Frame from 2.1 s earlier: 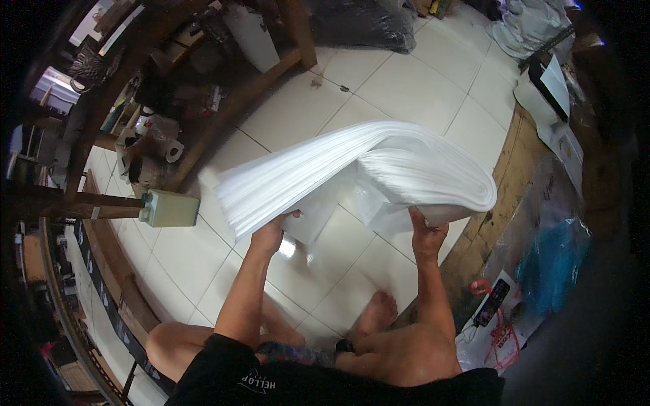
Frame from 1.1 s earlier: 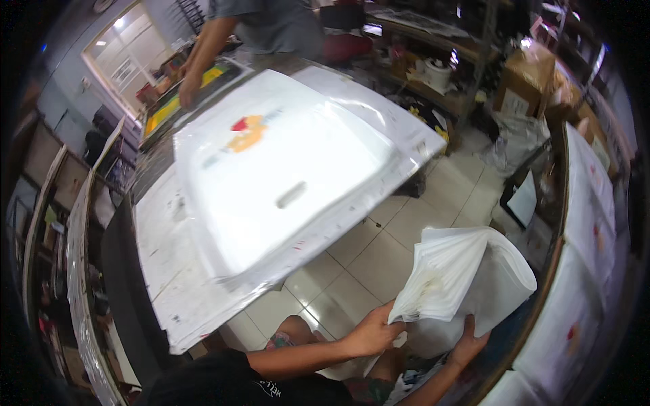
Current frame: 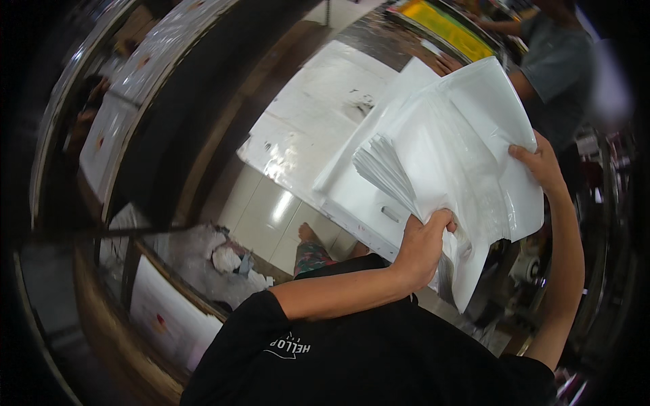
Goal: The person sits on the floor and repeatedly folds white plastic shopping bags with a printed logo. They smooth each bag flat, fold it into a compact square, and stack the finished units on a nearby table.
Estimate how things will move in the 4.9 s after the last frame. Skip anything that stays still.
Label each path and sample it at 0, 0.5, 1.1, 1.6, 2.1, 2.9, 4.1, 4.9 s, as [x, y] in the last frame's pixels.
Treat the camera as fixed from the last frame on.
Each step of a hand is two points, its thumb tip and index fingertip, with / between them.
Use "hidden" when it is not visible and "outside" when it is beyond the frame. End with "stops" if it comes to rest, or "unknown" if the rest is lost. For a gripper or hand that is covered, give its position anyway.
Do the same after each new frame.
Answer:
stack of white printed plastic bags: [454, 167] [426, 162] [415, 161] [409, 165] [405, 172] [406, 175] stops
left hand: [447, 218]/[447, 226] [416, 194]/[420, 196] [402, 192]/[403, 189] [389, 198]/[372, 179] [354, 194]/[351, 186] [335, 185]/[316, 177] [414, 233]/[405, 227] [412, 238]/[405, 237]
right hand: [513, 150]/[511, 134] [468, 120]/[460, 103] [450, 119]/[443, 108] [442, 119]/[436, 107] [441, 121]/[435, 108] [439, 119]/[448, 96] [437, 116]/[436, 101] [438, 119]/[438, 94]

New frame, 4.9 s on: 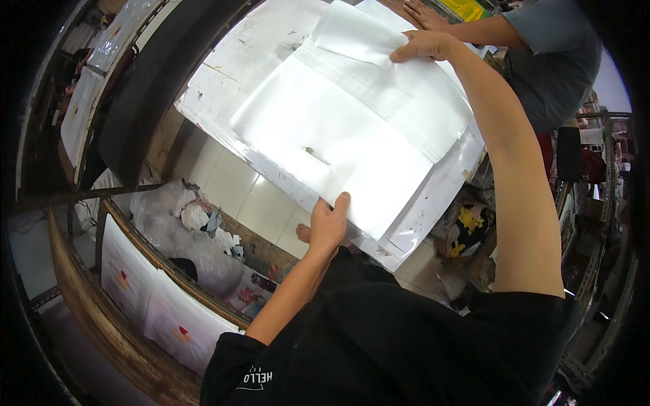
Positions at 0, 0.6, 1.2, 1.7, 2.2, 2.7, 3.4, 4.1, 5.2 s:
stack of white printed plastic bags: [353, 120] [346, 123] [346, 124] [356, 107] [355, 111] [360, 111] [355, 106] [363, 106] [370, 105]
left hand: [347, 193]/[346, 194] [344, 192]/[341, 191] [348, 190]/[346, 187] [348, 190]/[346, 188] [349, 196]/[343, 194] [353, 192]/[348, 192] [275, 134]/[249, 99] [270, 135]/[264, 105] [318, 67]/[312, 45]
right hand: [392, 60]/[401, 38] [387, 86]/[387, 41] [389, 99]/[359, 64] [426, 49]/[414, 13] [420, 36]/[409, 0] [391, 75]/[383, 53] [407, 129]/[417, 96] [411, 173]/[435, 155] [442, 142]/[465, 137]

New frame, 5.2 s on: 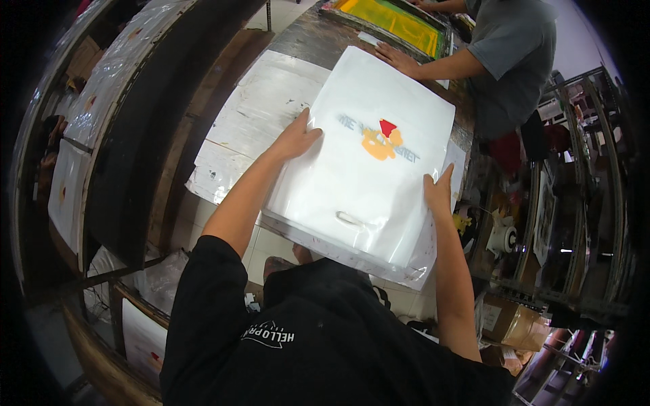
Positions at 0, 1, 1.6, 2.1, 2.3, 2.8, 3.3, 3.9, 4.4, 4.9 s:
stack of white printed plastic bags: [368, 157] [364, 158] [384, 156] stops
stack of white printed plastic bags: [147, 347] [147, 347] [147, 347] [147, 347] [147, 347] [147, 347] [158, 354] [136, 359] [137, 353] [147, 350]
left hand: [318, 131]/[305, 108] [322, 138]/[311, 108] [255, 330]/[250, 330] [250, 340]/[247, 338] [252, 344]/[254, 342] [200, 318]/[207, 318] [186, 299]/[194, 300] [160, 301]/[166, 296] [182, 283]/[189, 280] [177, 279]/[182, 275]
right hand: [431, 174]/[448, 164] [373, 151]/[384, 120] [210, 194]/[198, 191] [169, 306]/[165, 299] [155, 299]/[148, 295] [151, 319]/[145, 317] [141, 315]/[142, 311] [140, 285]/[144, 284] [128, 315]/[119, 321] [151, 333]/[150, 340]

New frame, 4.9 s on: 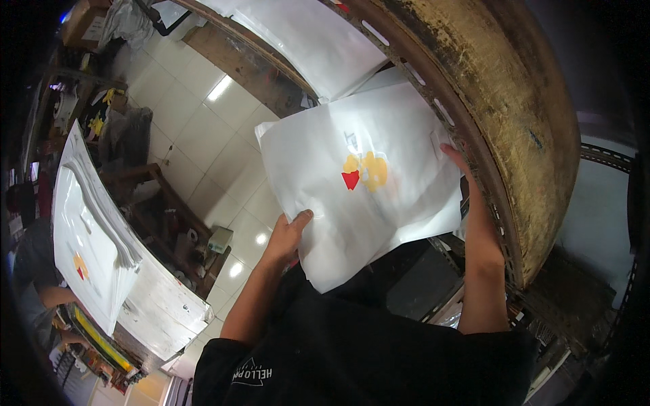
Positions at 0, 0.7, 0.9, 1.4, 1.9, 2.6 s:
stack of white printed plastic bags: [357, 178] [335, 198] [327, 197] [321, 164] [322, 180] [300, 203]
left hand: [311, 213]/[312, 207] [341, 216]/[346, 209] [345, 225]/[350, 211] [322, 233]/[325, 225] [265, 235]/[269, 216] [265, 247]/[266, 238]
right hand: [439, 141]/[451, 131] [422, 150]/[440, 134] [421, 155]/[430, 143] [448, 151]/[448, 141] [429, 177]/[422, 167] [382, 193]/[370, 172]

